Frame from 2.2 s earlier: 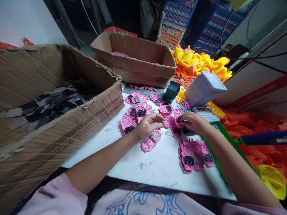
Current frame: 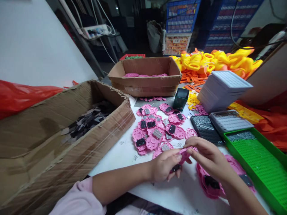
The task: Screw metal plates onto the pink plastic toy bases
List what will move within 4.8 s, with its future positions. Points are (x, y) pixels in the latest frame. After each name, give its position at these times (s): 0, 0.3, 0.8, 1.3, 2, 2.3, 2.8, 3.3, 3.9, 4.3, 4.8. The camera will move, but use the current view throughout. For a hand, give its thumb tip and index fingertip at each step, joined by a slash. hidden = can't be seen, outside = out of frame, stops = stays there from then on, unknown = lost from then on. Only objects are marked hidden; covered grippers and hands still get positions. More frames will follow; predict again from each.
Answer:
pink toy base with black plate: (179, 161) (186, 155) hidden hidden (176, 152) (178, 152) (186, 163) (185, 159) (182, 160) (178, 164) (178, 161)
small pink plastic clip: hidden hidden hidden (152, 102) (174, 121) (190, 135) (186, 145) (184, 142) (182, 144) (181, 150) (180, 148)
left hand: (183, 153)/(192, 164) (181, 160)/(196, 152) (187, 188)/(200, 163) unknown
right hand: (189, 151)/(186, 152) (201, 139)/(189, 134) (155, 104)/(153, 105) (153, 106)/(154, 106) (202, 140)/(197, 132) (193, 140)/(190, 133) (187, 149)/(188, 147) (191, 149)/(186, 145) (189, 155)/(182, 149) (186, 162)/(182, 156) (184, 156)/(184, 153)

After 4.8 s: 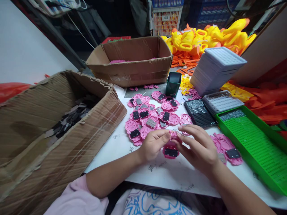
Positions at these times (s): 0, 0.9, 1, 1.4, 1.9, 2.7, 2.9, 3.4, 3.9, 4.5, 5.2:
pink toy base with black plate: (171, 148) (163, 149) (163, 148) (174, 146) (182, 149) (187, 154) (187, 154) (186, 158) stops
pink toy base with black plate: (186, 121) (186, 121) (186, 121) (186, 121) (186, 121) (187, 124) (187, 123) (178, 133) (166, 127) (167, 120) (173, 129)
left hand: (171, 133)/(179, 141) (165, 132)/(167, 138) (165, 130)/(167, 136) (177, 141)/(177, 139) (183, 161)/(184, 146) (185, 176)/(187, 167) (185, 174)/(186, 166) (180, 150)/(177, 127) (162, 120)/(169, 121) (162, 124)/(160, 123) (174, 136)/(171, 117)
right hand: (178, 142)/(177, 139) (182, 149)/(178, 145) (183, 149)/(179, 145) (220, 114)/(219, 110) (213, 114)/(213, 110) (187, 128)/(183, 122) (186, 128)/(182, 122) (181, 138)/(181, 123) (188, 94)/(191, 95) (189, 93)/(190, 91) (186, 121)/(185, 121)

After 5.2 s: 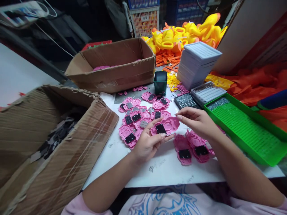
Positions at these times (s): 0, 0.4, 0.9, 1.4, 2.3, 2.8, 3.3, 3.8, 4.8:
pink toy base with black plate: (165, 127) (168, 132) (166, 130) (157, 146) (155, 145) (169, 141) (166, 143) (165, 143) (163, 149)
small pink plastic clip: hidden hidden hidden (126, 104) (153, 100) (171, 127) (167, 131) (167, 133) (163, 143)
left hand: (167, 134)/(162, 116) (170, 143)/(170, 124) (165, 139)/(161, 124) (145, 149)/(155, 132) (158, 153)/(163, 127) (172, 139)/(172, 128) (166, 129)/(170, 134) (166, 133)/(174, 135) (165, 147)/(169, 144)
right hand: (176, 117)/(175, 117) (180, 120)/(176, 122) (185, 115)/(178, 117) (125, 104)/(125, 103) (152, 103)/(153, 95) (176, 132)/(171, 128) (173, 136)/(167, 131) (173, 139)/(167, 133) (172, 154)/(170, 142)

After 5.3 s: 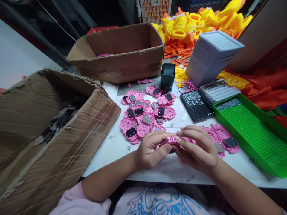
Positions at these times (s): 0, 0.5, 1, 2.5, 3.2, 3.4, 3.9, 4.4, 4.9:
pink toy base with black plate: (170, 143) (169, 144) (175, 139) (174, 138) (175, 139) (175, 141) (176, 144) (172, 146) (171, 147)
small pink plastic clip: (171, 140) (171, 138) (173, 138) (173, 138) (175, 135) (172, 132) (172, 129) (172, 134) (171, 138)
left hand: (173, 148)/(182, 141) (170, 143)/(181, 140) (171, 143)/(180, 132) (168, 140)/(170, 135) (174, 146)/(178, 134) (173, 139)/(174, 136) (172, 135)/(175, 137) (170, 135)/(172, 141) (174, 136)/(173, 138)
right hand: (175, 145)/(175, 141) (174, 145)/(176, 143) (177, 142)/(176, 133) (172, 149)/(174, 134) (175, 140)/(176, 139) (178, 141)/(179, 136) (180, 136)/(176, 130) (176, 140)/(176, 135) (173, 142)/(171, 139)

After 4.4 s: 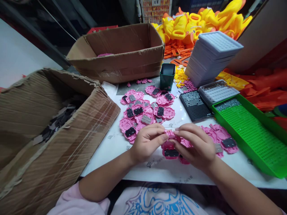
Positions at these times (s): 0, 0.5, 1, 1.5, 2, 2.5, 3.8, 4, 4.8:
pink toy base with black plate: (170, 146) (170, 147) (171, 146) (170, 145) (172, 143) (169, 142) (172, 153) (172, 153) (171, 149)
small pink plastic clip: (170, 134) (169, 138) (168, 143) (167, 142) hidden hidden hidden hidden hidden
left hand: (169, 135)/(171, 141) (173, 136)/(172, 138) (170, 150)/(174, 144) (167, 147)/(172, 142) (167, 129)/(171, 130) (168, 127)/(169, 129) (182, 144)/(179, 140) (187, 152)/(185, 146) (180, 153)/(172, 122)
right hand: (175, 140)/(175, 135) (172, 142)/(170, 139) (172, 148)/(170, 142) (173, 148)/(170, 143) (175, 137)/(170, 131) (187, 145)/(184, 135) outside (205, 162)/(199, 161) (173, 142)/(177, 147)

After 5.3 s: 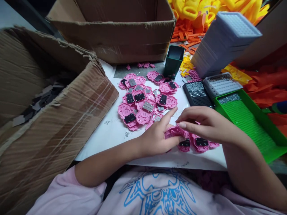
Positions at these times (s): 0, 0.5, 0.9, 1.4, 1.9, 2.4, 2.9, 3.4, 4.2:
pink toy base with black plate: (174, 134) (167, 135) (176, 133) (176, 132) (174, 132) (172, 132) (172, 133) (171, 130) (179, 132)
left hand: (184, 140)/(176, 107) (184, 126)/(176, 108) (177, 116)/(182, 116) (177, 114)/(181, 116) (173, 120)/(182, 119) (174, 120)/(178, 120) (174, 121)/(176, 126) (170, 123)/(173, 125) (173, 129)/(179, 128)
right hand: (180, 123)/(181, 126) (179, 130)/(176, 125) (182, 122)/(180, 116) (180, 123)/(180, 117) (178, 128)/(179, 121) (176, 128)/(178, 125) (175, 132)/(178, 126) (171, 139)/(175, 129) (178, 132)/(180, 139)

